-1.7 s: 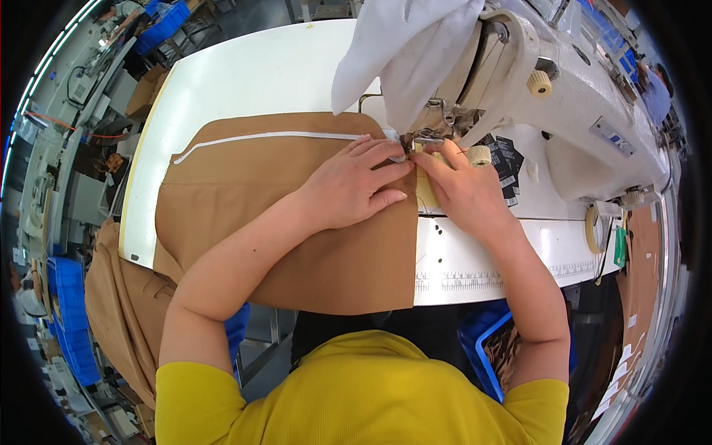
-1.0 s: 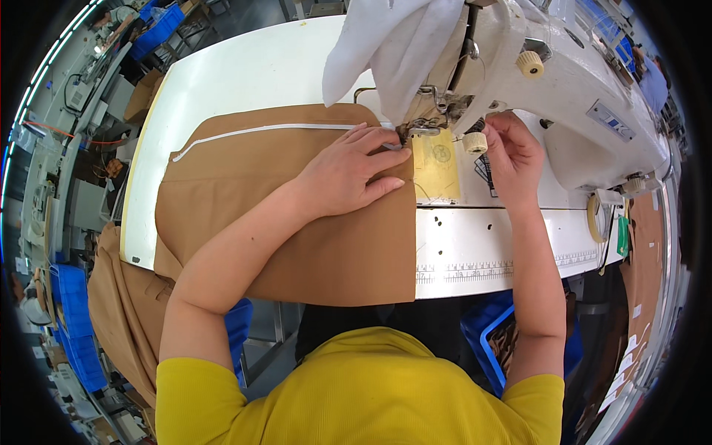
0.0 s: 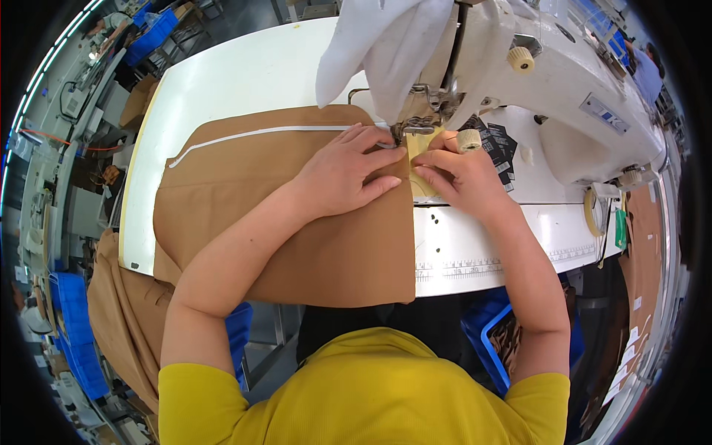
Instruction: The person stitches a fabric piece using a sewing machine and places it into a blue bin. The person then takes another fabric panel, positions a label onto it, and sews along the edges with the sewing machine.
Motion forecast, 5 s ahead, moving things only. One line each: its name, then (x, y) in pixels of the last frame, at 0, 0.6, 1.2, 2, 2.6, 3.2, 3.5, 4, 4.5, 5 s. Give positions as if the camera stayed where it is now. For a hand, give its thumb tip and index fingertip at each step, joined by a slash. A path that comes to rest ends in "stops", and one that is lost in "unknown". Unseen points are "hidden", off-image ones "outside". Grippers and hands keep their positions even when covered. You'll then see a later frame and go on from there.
brown fabric panel with white strip: (285, 200) (289, 194) (290, 205) (296, 214) (306, 215) (288, 212) (294, 211) (297, 209) (298, 203) (292, 205)
left hand: (392, 183)/(400, 154) (387, 164)/(400, 146) (380, 173)/(394, 165) (372, 179)/(377, 170) (379, 210)/(375, 191) (381, 159)/(373, 152) (375, 164)/(375, 162) (380, 162)/(390, 157) (384, 164)/(389, 159) (382, 168)/(391, 158)
right hand: (420, 174)/(421, 164) (424, 179)/(423, 173) (407, 234)/(412, 214) (396, 224)/(395, 203) (318, 317)/(308, 307) (403, 258)/(401, 251) (406, 196)/(406, 181) (408, 194)/(407, 181) (411, 194)/(407, 177) (411, 192)/(413, 178)

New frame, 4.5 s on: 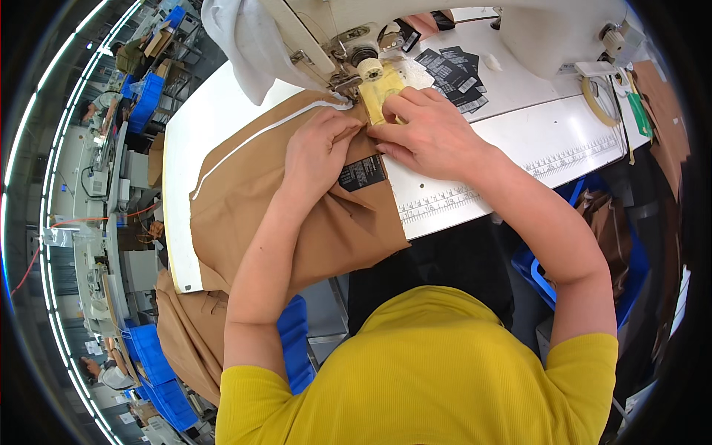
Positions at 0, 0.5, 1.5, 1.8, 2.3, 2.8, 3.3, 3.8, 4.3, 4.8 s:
left hand: (351, 132)/(355, 125) (352, 136)/(359, 123) (360, 145)/(368, 136) (363, 139)/(365, 132) (362, 128)/(359, 124) (363, 132)/(359, 124) (352, 130)/(358, 121) (356, 133)/(358, 124) (356, 134)/(359, 124) (359, 143)/(364, 139)
right hand: (386, 149)/(375, 134) (384, 147)/(381, 134) (389, 125)/(371, 110) (394, 127)/(377, 120) (383, 130)/(379, 121) (380, 128)/(381, 122) (379, 126)/(380, 121) (380, 126)/(379, 122) (383, 128)/(382, 124) (400, 114)/(382, 105)

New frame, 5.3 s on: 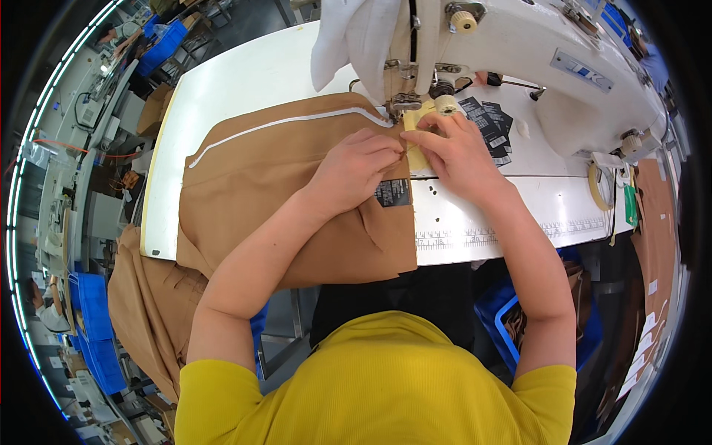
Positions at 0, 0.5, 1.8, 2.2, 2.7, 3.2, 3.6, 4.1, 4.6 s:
left hand: (384, 166)/(395, 159) (385, 168)/(396, 160) (378, 159)/(392, 151) (385, 147)/(389, 137) (385, 146)/(390, 136) (387, 148)/(391, 136) (388, 147)/(391, 138) (388, 146)/(389, 136) (386, 145)/(385, 137)

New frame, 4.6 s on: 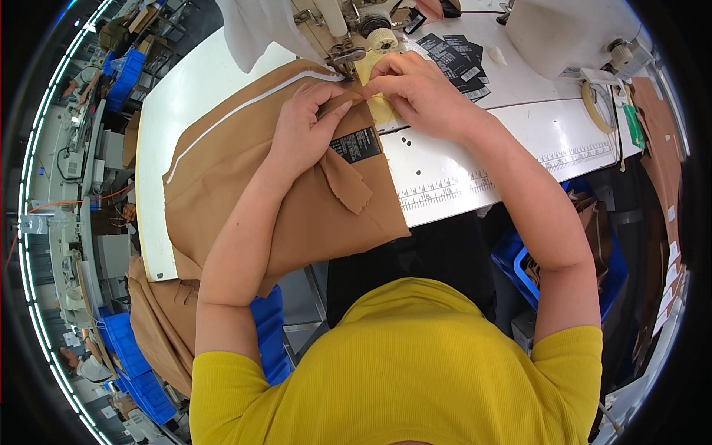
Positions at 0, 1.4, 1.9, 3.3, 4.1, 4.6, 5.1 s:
left hand: (346, 107)/(344, 98) (344, 128)/(356, 116) (358, 130)/(357, 125) (351, 109)/(347, 106) (339, 87)/(338, 82) stops
right hand: (391, 95)/(369, 96) (402, 109)/(372, 102) (405, 102)/(374, 98) (392, 94)/(367, 86) (387, 86)/(369, 81) (387, 90)/(370, 83) (387, 91)/(371, 90)

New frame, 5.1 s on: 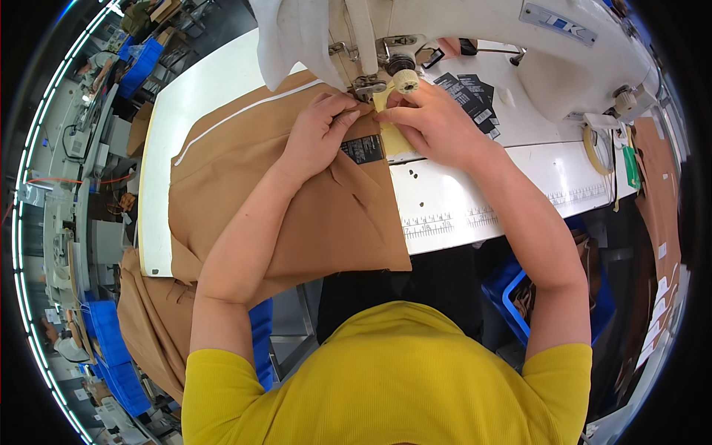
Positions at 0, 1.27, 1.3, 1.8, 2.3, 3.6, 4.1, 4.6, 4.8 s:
brown fabric panel with white strip: (278, 180) (278, 183) (278, 182) (270, 185) (271, 179) (269, 192) (276, 195) (283, 192) (285, 192)
left hand: (352, 114)/(356, 106) (352, 115)/(355, 110) (353, 117)/(355, 112) (362, 137)/(364, 131) (362, 130)/(364, 126) (378, 249)/(368, 204) (367, 260)/(379, 210) (377, 252)/(393, 232) (373, 251)/(388, 238)
right hand: (400, 122)/(385, 120) (403, 130)/(382, 121) (404, 131)/(384, 122) (406, 129)/(385, 117) (408, 125)/(386, 112) (363, 248)/(370, 222) (372, 243)/(365, 261) (385, 253)/(370, 275) (383, 273)/(381, 289)

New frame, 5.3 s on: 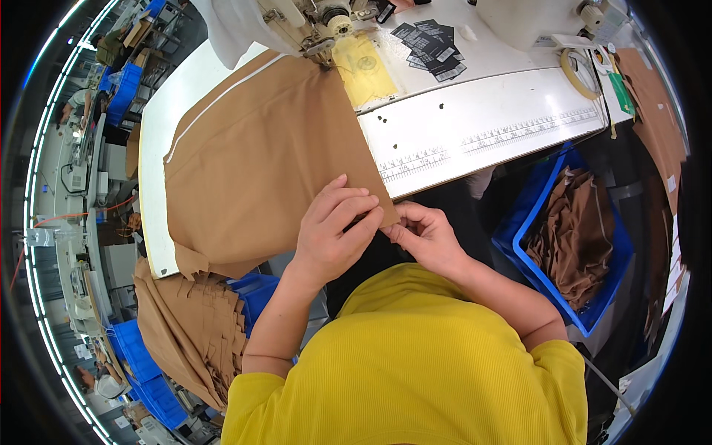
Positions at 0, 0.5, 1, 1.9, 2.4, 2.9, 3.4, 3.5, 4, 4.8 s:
brown fabric panel with white strip: (267, 165) (269, 164) (269, 164) (254, 160) (252, 156) (246, 160) (249, 156) (246, 154) (245, 150) (236, 125)
left hand: (370, 219)/(378, 212) (371, 223)/(380, 216) (372, 228)/(382, 219) (341, 119)/(338, 103) (347, 154)/(352, 122) (361, 220)/(388, 199) (357, 217)/(384, 190) (352, 210)/(380, 185) (349, 184)/(366, 163) (327, 126)/(351, 109)
right hand: (383, 227)/(376, 223) (384, 230)/(373, 223) (390, 234)/(375, 225) (396, 221)/(386, 210) (404, 222)/(390, 209) (366, 104)/(349, 85) (370, 104)/(347, 89) (367, 100)/(344, 85) stops

